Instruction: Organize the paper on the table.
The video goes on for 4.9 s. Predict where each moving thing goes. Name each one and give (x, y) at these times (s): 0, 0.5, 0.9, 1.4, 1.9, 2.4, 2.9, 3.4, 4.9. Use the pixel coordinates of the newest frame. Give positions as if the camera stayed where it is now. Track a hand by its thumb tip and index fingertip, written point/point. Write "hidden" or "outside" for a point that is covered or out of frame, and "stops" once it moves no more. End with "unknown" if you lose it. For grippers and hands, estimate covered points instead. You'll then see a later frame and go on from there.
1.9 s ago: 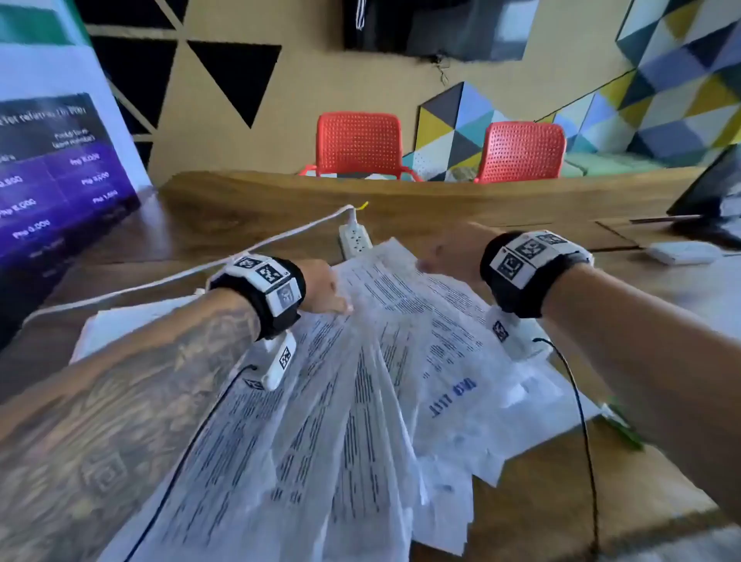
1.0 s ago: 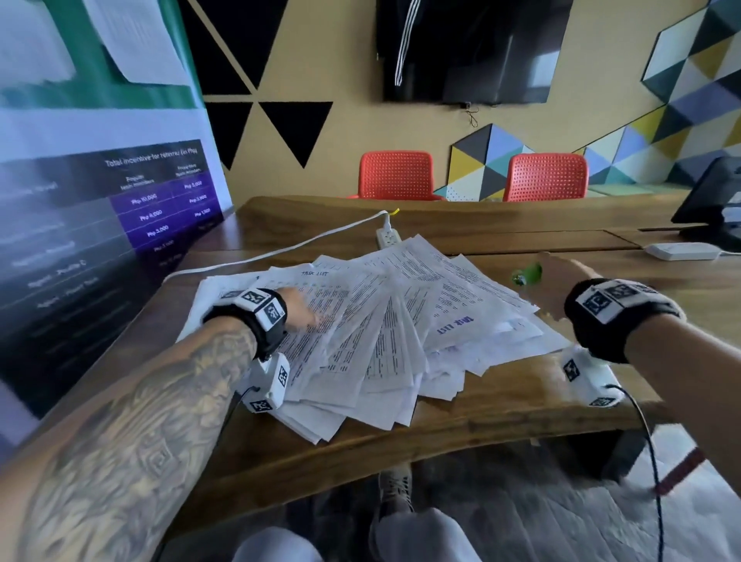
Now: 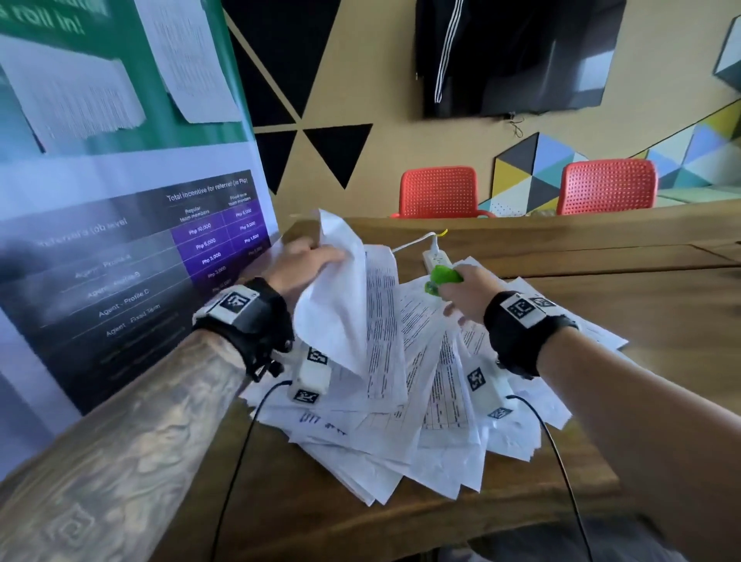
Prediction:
small green stapler: (442, 278) (424, 305) (403, 254) (432, 204) (462, 301) (478, 285) (486, 246) (489, 225) (374, 300)
stapled bunch of white papers: (351, 319) (340, 305) (353, 265) (382, 287) (403, 359) (394, 337) (415, 327) (420, 319) (391, 351)
left hand: (351, 252)/(349, 253) (327, 247)/(337, 236) (329, 245)/(332, 234) (361, 244)/(366, 251) (327, 329)/(317, 326) (321, 306)/(322, 309) (288, 216)/(284, 222) (329, 250)/(322, 252) (349, 326)/(346, 335)
right hand: (443, 290)/(441, 289) (409, 328)/(409, 322) (400, 263)/(392, 246) (387, 224)/(383, 221) (450, 321)/(464, 320) (459, 315)/(462, 301) (470, 260)/(464, 251) (470, 245)/(465, 229) (356, 313)/(372, 300)

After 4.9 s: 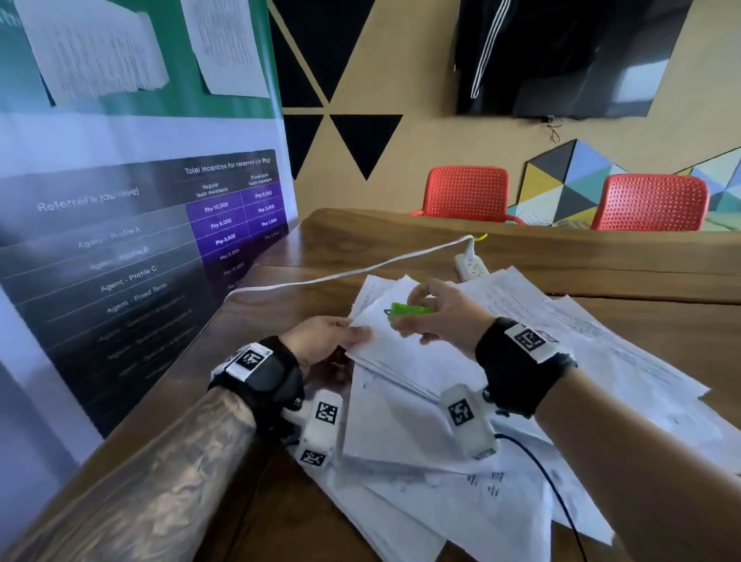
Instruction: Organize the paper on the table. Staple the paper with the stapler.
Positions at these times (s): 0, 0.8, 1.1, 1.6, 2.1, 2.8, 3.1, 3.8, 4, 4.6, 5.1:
stapled bunch of white papers: (423, 371) (421, 372) (419, 368) (415, 369) (420, 368) (417, 363) (419, 361) (420, 359) stops
left hand: (377, 337)/(372, 347) (373, 325)/(379, 330) (372, 326)/(380, 330) (371, 323)/(380, 326) (372, 322)/(382, 325) (370, 321)/(382, 325) (370, 320)/(383, 324) (371, 318)/(384, 324) (374, 318)/(385, 323) (371, 314)/(382, 324) (372, 312)/(384, 319)
right hand: (389, 324)/(407, 310) (395, 324)/(391, 314) (398, 326)/(392, 317) (394, 326)/(390, 317) (394, 328)/(398, 320) (388, 324)/(391, 315) (387, 316)/(392, 318) (384, 318)/(391, 311) (387, 308)/(394, 311) (384, 318)/(392, 308) (385, 318)/(393, 308)

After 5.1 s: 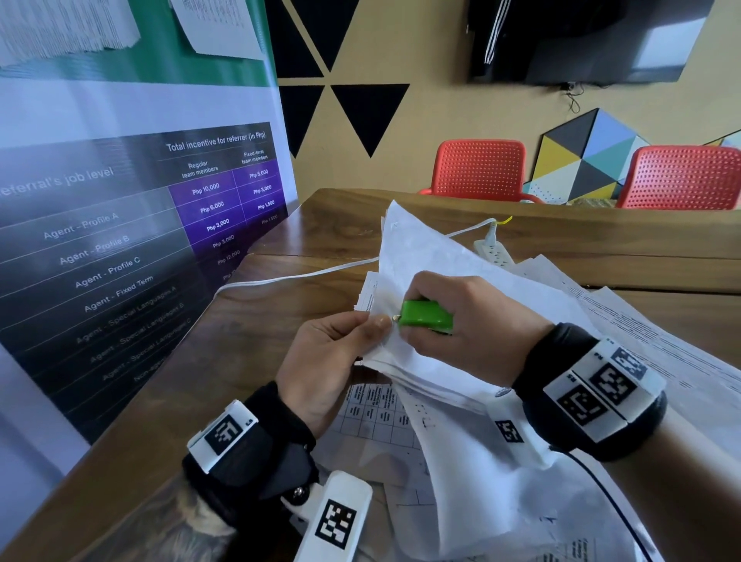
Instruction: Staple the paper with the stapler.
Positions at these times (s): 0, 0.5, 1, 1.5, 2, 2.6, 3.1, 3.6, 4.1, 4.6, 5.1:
small green stapler: (426, 316) (423, 318) (433, 306) (424, 313) (430, 301) (425, 316) (421, 316) stops
stapled bunch of white papers: (452, 377) (450, 376) (448, 366) (445, 369) (447, 363) (442, 372) (444, 373) (439, 373) (442, 373) (455, 320) (457, 324)
left hand: (386, 322)/(400, 328) (385, 321)/(400, 324) (385, 317)/(400, 320) (381, 314)/(397, 319) (383, 313)/(399, 315) (381, 312)/(391, 318) (378, 309)/(390, 313) stops
right hand: (403, 329)/(412, 315) (405, 330)/(413, 317) (407, 319)/(421, 307) (403, 326)/(412, 314) (399, 312)/(417, 303) (403, 329)/(408, 315) (396, 329)/(399, 312) (397, 329)/(406, 314) (395, 327)/(409, 312) (394, 327)/(394, 312) (393, 327)/(399, 305)

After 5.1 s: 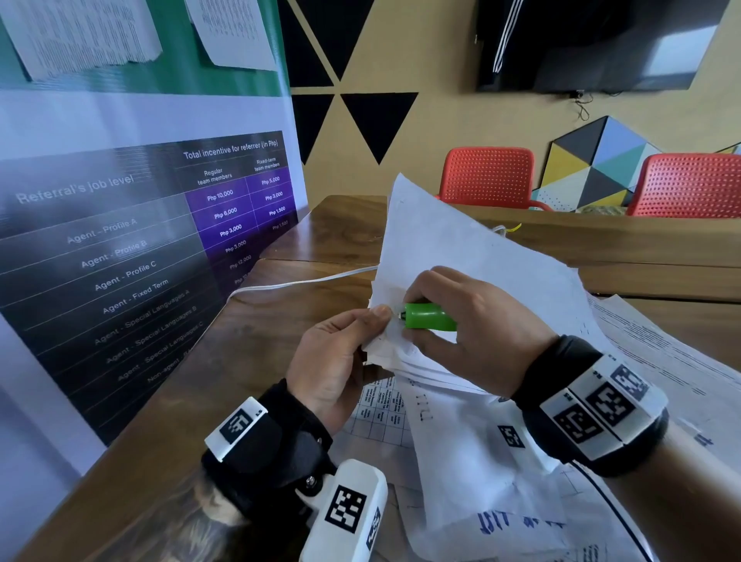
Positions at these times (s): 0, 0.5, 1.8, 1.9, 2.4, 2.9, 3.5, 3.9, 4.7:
stapled bunch of white papers: (469, 330) (449, 373) (439, 357) (439, 357) (443, 369) (444, 367) (442, 368) (444, 368) (436, 337)
left hand: (390, 312)/(399, 319) (394, 314)/(402, 317) (385, 313)/(394, 315) (386, 313)/(393, 312) (388, 311)/(398, 310) (388, 309)/(399, 307) (390, 310)/(401, 308) (390, 311)/(402, 309) (365, 308)/(378, 307)
right hand: (406, 332)/(411, 311) (402, 332)/(414, 315) (425, 309)/(416, 282) (422, 312)/(421, 289) (414, 324)/(414, 307) (410, 321)/(417, 306) (410, 325)/(413, 308) (410, 325)/(416, 309) (388, 357)/(397, 278)

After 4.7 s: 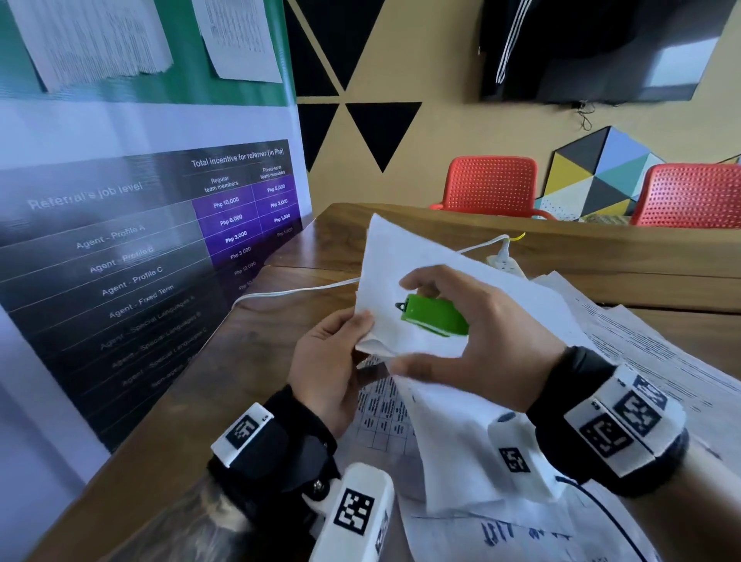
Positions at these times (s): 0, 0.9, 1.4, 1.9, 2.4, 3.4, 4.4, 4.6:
small green stapler: (434, 315) (464, 272) (430, 319) (431, 316) (430, 319) (430, 315) (426, 319) (423, 330)
stapled bunch of white papers: (440, 345) (416, 350) (419, 338) (414, 347) (411, 343) (409, 341) (406, 351) (399, 357)
left hand: (370, 316)/(383, 315) (371, 308)/(355, 336) (376, 302)/(375, 302) (384, 306)/(389, 310) (386, 305)/(391, 309) (382, 299)/(391, 301) (383, 307)/(391, 306) (377, 303)/(387, 305)
right hand: (393, 366)/(402, 287) (439, 284)/(449, 239) (409, 331)/(410, 310) (413, 327)/(407, 308) (417, 330)/(410, 313) (405, 329)/(410, 310) (402, 327)/(398, 305) (398, 352)/(392, 307)

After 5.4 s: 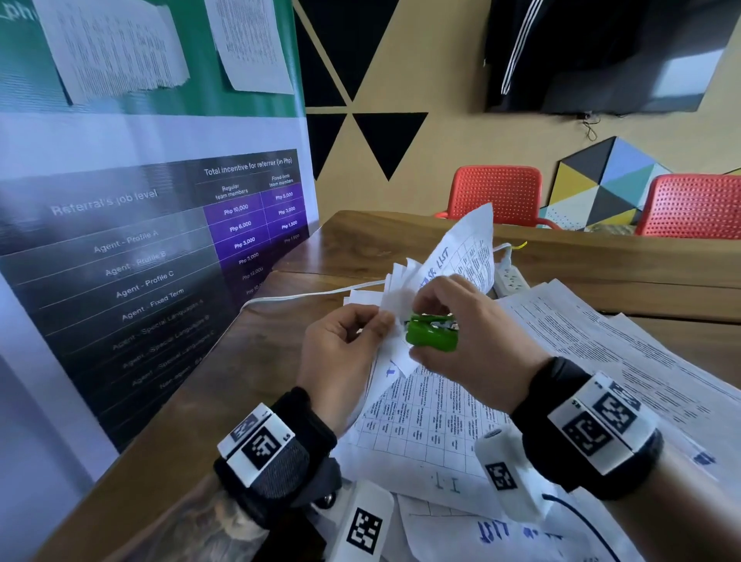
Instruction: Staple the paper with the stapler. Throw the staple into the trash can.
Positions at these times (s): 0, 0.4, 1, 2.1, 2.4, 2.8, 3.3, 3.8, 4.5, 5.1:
small green stapler: (432, 333) (430, 333) (429, 325) (434, 289) (436, 342) (454, 359) (544, 411) (560, 491) (560, 491) hidden
stapled bunch of white papers: (408, 348) (401, 347) (402, 346) (407, 376) (407, 376) (407, 376) (462, 432) (441, 426) (473, 448) (490, 481)
left hand: (385, 313)/(390, 319) (386, 310)/(392, 318) (382, 301)/(385, 307) (381, 300)/(381, 290) (405, 365)/(385, 368) (441, 509)/(419, 447) (368, 344)/(364, 355) (381, 312)/(379, 324) (417, 336)/(387, 364) (411, 331)/(406, 366)
right hand: (411, 349)/(418, 317) (406, 358)/(409, 313) (410, 346)/(414, 307) (435, 299)/(420, 274) (426, 355)/(427, 331) (437, 352)/(447, 332) (508, 391)/(528, 372) (442, 366)/(443, 260) (420, 337)/(423, 340) (434, 347)/(429, 359)

